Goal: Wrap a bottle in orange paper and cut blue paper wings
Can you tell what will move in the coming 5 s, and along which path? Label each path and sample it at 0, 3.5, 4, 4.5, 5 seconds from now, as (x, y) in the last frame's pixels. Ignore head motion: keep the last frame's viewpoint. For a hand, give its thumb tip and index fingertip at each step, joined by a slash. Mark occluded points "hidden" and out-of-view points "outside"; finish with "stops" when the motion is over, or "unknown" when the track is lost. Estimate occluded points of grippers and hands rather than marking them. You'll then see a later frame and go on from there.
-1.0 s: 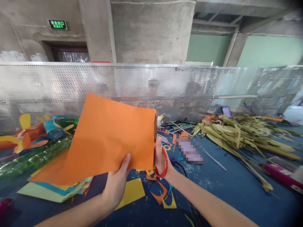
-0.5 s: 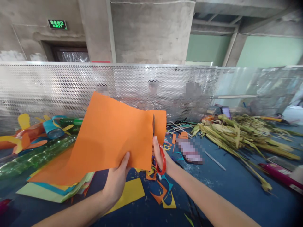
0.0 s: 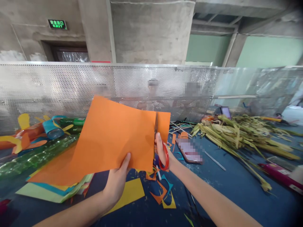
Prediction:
orange paper sheet: (117, 137) (128, 145) (118, 138) (110, 138) (112, 137)
red and yellow scissors: (159, 146) (154, 153) (158, 144) (156, 144) (155, 144)
orange paper offcut strip: (164, 125) hidden (133, 163) stops
left hand: (128, 154)/(123, 146) (130, 157)/(128, 150) (124, 149)/(122, 141) (120, 147)/(119, 142) (120, 148)/(119, 142)
right hand: (158, 135)/(145, 136) (154, 136)/(149, 150) (157, 133)/(157, 146) unknown

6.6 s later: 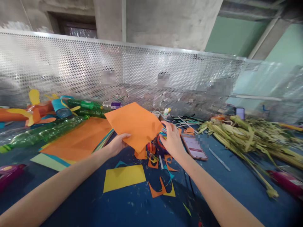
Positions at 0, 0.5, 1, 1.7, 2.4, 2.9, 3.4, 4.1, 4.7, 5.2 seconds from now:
orange paper sheet: (134, 125) (138, 129) (138, 133) (119, 139) (121, 139) (123, 145) (124, 152) (125, 150) (125, 151) (123, 150)
yellow paper rectangle: (125, 177) (125, 177) (125, 177) (124, 177) (148, 125) (145, 131) stops
left hand: (131, 135)/(132, 131) (127, 132)/(129, 130) (119, 126)/(121, 123) (108, 143)/(105, 132) (107, 158)/(112, 152) (109, 164)/(112, 165) (105, 162)/(94, 169) (107, 157)/(108, 154) (108, 157)/(109, 154) (114, 174)/(128, 165)
right hand: (163, 134)/(162, 122) (158, 134)/(158, 125) (162, 128)/(159, 124) (131, 186)/(127, 166) (149, 130)/(152, 119) (134, 160)/(131, 149) (145, 160)/(145, 154) (144, 156)/(146, 151) stops

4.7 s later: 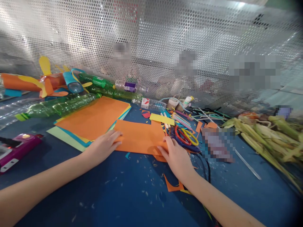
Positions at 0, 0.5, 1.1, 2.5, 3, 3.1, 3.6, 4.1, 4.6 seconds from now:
left hand: (121, 142)/(122, 138) (129, 161)/(143, 155) (134, 165)/(144, 153) (133, 156)/(130, 157) (128, 148)/(121, 155) (127, 148)/(121, 155) (123, 143)/(114, 152) (121, 141)/(110, 151) (122, 143)/(105, 148)
right hand: (160, 146)/(164, 144) (160, 146)/(163, 143) (160, 145)/(165, 145) (155, 158)/(154, 159) (165, 151)/(159, 158) (166, 149)/(159, 157) (166, 153)/(171, 166) (168, 152)/(173, 165) (169, 153)/(174, 165)

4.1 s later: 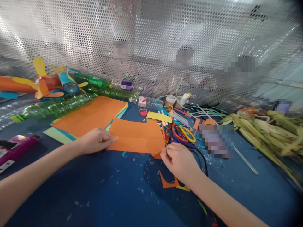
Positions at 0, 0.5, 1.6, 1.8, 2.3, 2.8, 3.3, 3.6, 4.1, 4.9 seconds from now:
orange paper sheet: (136, 136) (136, 136) (137, 136) (137, 136) (138, 137) (138, 138) (141, 136) (152, 120) (164, 114) (152, 119)
left hand: (116, 140)/(106, 150) (117, 142)/(101, 147) (129, 164)/(138, 154) (128, 158)/(133, 155) (113, 146)/(99, 152) (114, 142)/(104, 151) (127, 147)/(133, 140) (142, 112)/(145, 106) (158, 141)/(161, 132) (155, 142)/(155, 130)
right hand: (164, 149)/(169, 162) (165, 150)/(169, 162) (149, 160)/(141, 152) (153, 157)/(149, 156) (164, 151)/(168, 161) (165, 151)/(171, 161) (158, 151)/(156, 140) (170, 139)/(170, 136) (175, 132)/(174, 126) (170, 135)/(173, 127)

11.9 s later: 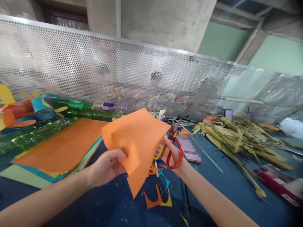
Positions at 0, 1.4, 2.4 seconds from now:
orange paper sheet: (136, 143) (140, 141) (142, 136)
red and yellow scissors: (171, 144) hidden (183, 136)
left hand: (126, 156)/(133, 149) (123, 144)/(126, 137) (128, 157)/(133, 151)

